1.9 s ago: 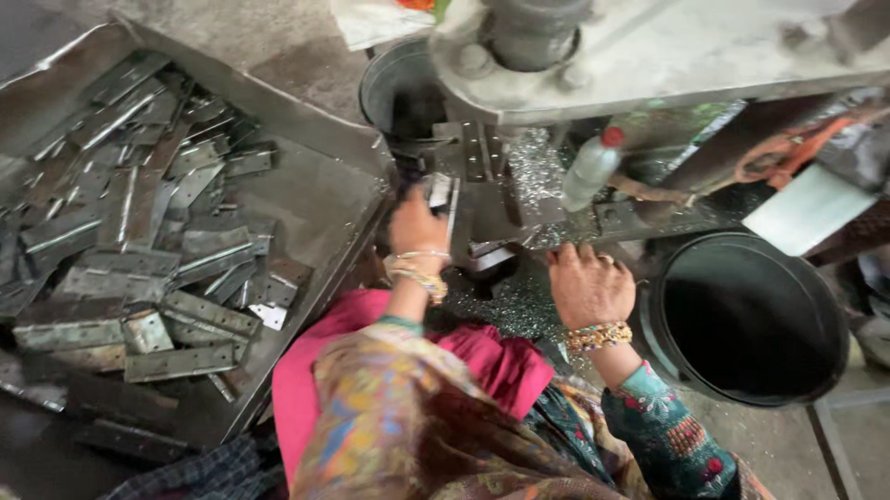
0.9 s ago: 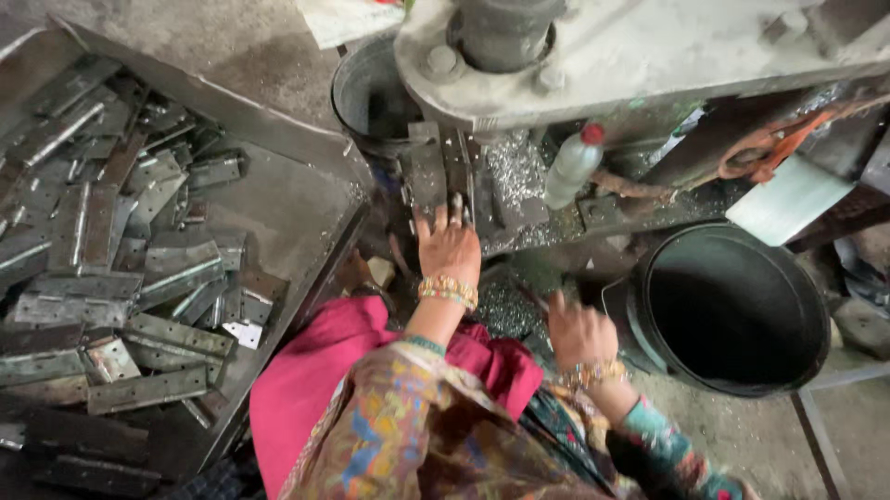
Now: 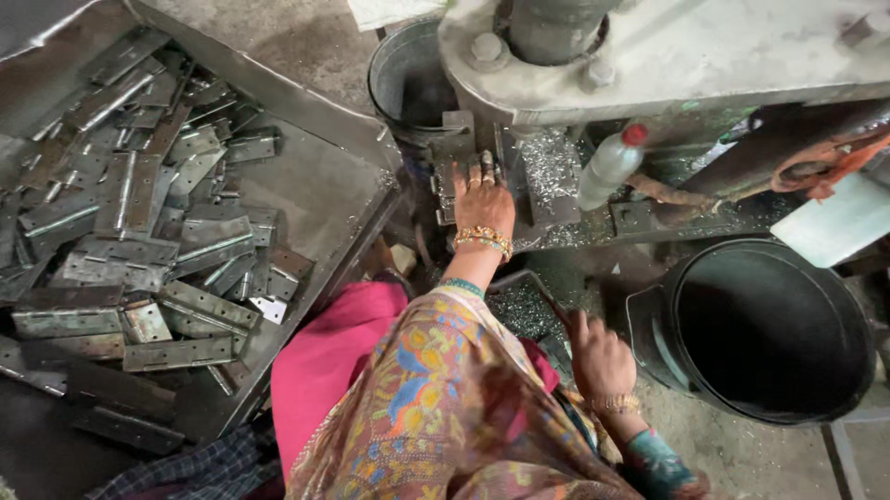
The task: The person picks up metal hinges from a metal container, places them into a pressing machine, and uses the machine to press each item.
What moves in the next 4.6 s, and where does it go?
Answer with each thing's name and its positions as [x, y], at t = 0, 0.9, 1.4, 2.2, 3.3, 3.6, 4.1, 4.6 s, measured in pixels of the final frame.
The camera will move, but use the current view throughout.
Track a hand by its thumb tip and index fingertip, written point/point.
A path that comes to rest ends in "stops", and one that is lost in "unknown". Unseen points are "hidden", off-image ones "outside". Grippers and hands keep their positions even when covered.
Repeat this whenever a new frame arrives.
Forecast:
metal press lever: [553, 306] [546, 285] [553, 273] [552, 305] [549, 299] [548, 273] stops
steel hinge: [489, 156] [489, 160] [528, 175] [486, 188] [489, 171] [492, 160] [486, 153] [482, 145]
left hand: [502, 193]/[495, 179] [496, 205]/[486, 178] [519, 198]/[522, 179] [490, 220]/[487, 204] [494, 212]/[486, 207] [498, 197]/[491, 197] [494, 191]/[489, 190] [487, 165]/[480, 164]
right hand: [577, 322]/[579, 302] [574, 302]/[576, 292] [572, 283]/[579, 284] [577, 326]/[578, 299] [577, 324]/[576, 294] [576, 303]/[575, 281] [574, 316]/[574, 291] [575, 303]/[576, 283]

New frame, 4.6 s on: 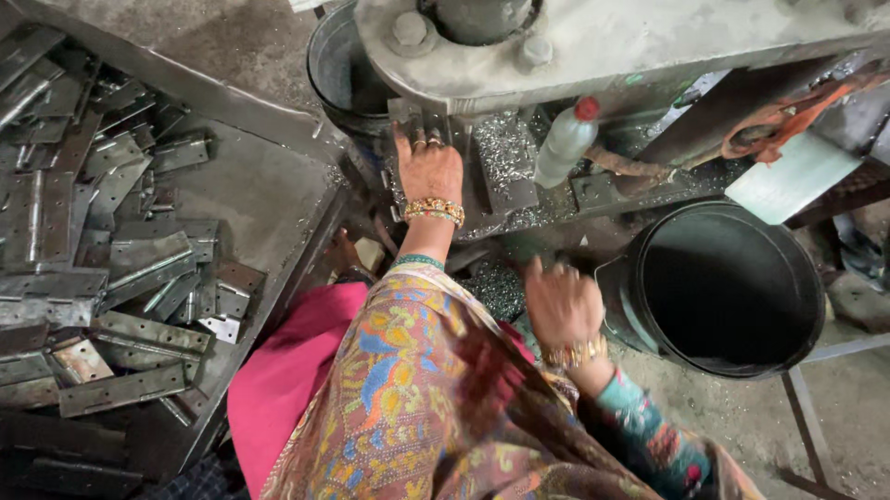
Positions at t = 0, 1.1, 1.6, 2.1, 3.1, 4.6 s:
metal press lever: [515, 261] [540, 263] [536, 258] [527, 263] [531, 255] [524, 262]
steel hinge: [439, 136] [463, 140] [463, 140] [463, 140] [463, 140] hidden
steel hinge: [149, 268] [181, 267] [244, 262] [212, 239] [484, 252] [459, 191]
steel hinge: hidden [260, 224] [285, 227] stops
left hand: [447, 156]/[440, 156] [300, 232]/[244, 214] [292, 260]/[259, 217] [277, 236]/[244, 214] [498, 262]/[508, 237] [470, 203]/[461, 179]
right hand: [543, 289]/[543, 269] [562, 251]/[575, 252] [560, 243]/[574, 248] [550, 248]/[564, 247] [542, 247]/[560, 252] [551, 269]/[559, 273]

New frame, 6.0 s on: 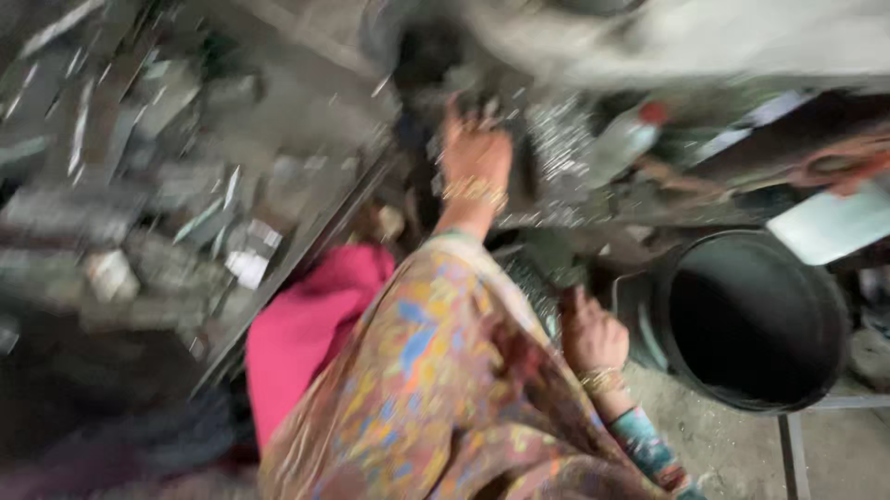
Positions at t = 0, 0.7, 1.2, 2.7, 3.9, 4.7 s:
metal press lever: [548, 282] [585, 231] [611, 220] [547, 254] [542, 242] [544, 265]
steel hinge: hidden hidden hidden [498, 161] [498, 118] hidden
left hand: [492, 140]/[488, 128] [554, 198]/[571, 177] [546, 205]/[542, 187] [500, 193]/[496, 164] [500, 156]/[498, 128] [499, 128]/[498, 108]
right hand: [567, 311]/[578, 288] [605, 255]/[627, 257] [610, 240]/[626, 239] [573, 288]/[578, 265] [572, 278]/[576, 255] [561, 305]/[569, 284]

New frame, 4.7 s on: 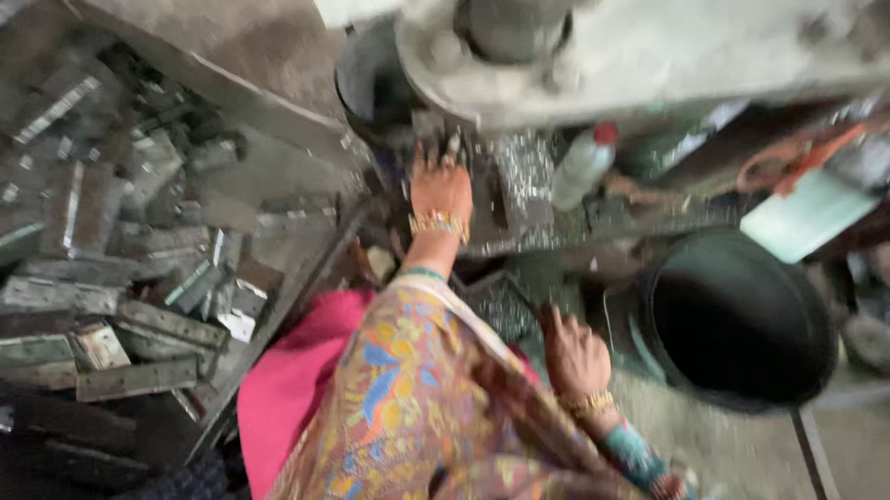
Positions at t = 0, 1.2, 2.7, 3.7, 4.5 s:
metal press lever: [526, 299] [548, 278] [528, 270] [533, 305] [526, 294]
steel hinge: [298, 211] [309, 218] [479, 219] [466, 191] [452, 162]
left hand: [459, 179]/[458, 161] [317, 236]/[306, 208] [472, 254]/[469, 234] [474, 224]/[468, 216] [457, 181]/[454, 163]
right hand: [548, 335]/[552, 313] [579, 266]/[588, 271] [550, 287]/[561, 280] [559, 328]/[562, 315] [549, 310]/[555, 294]

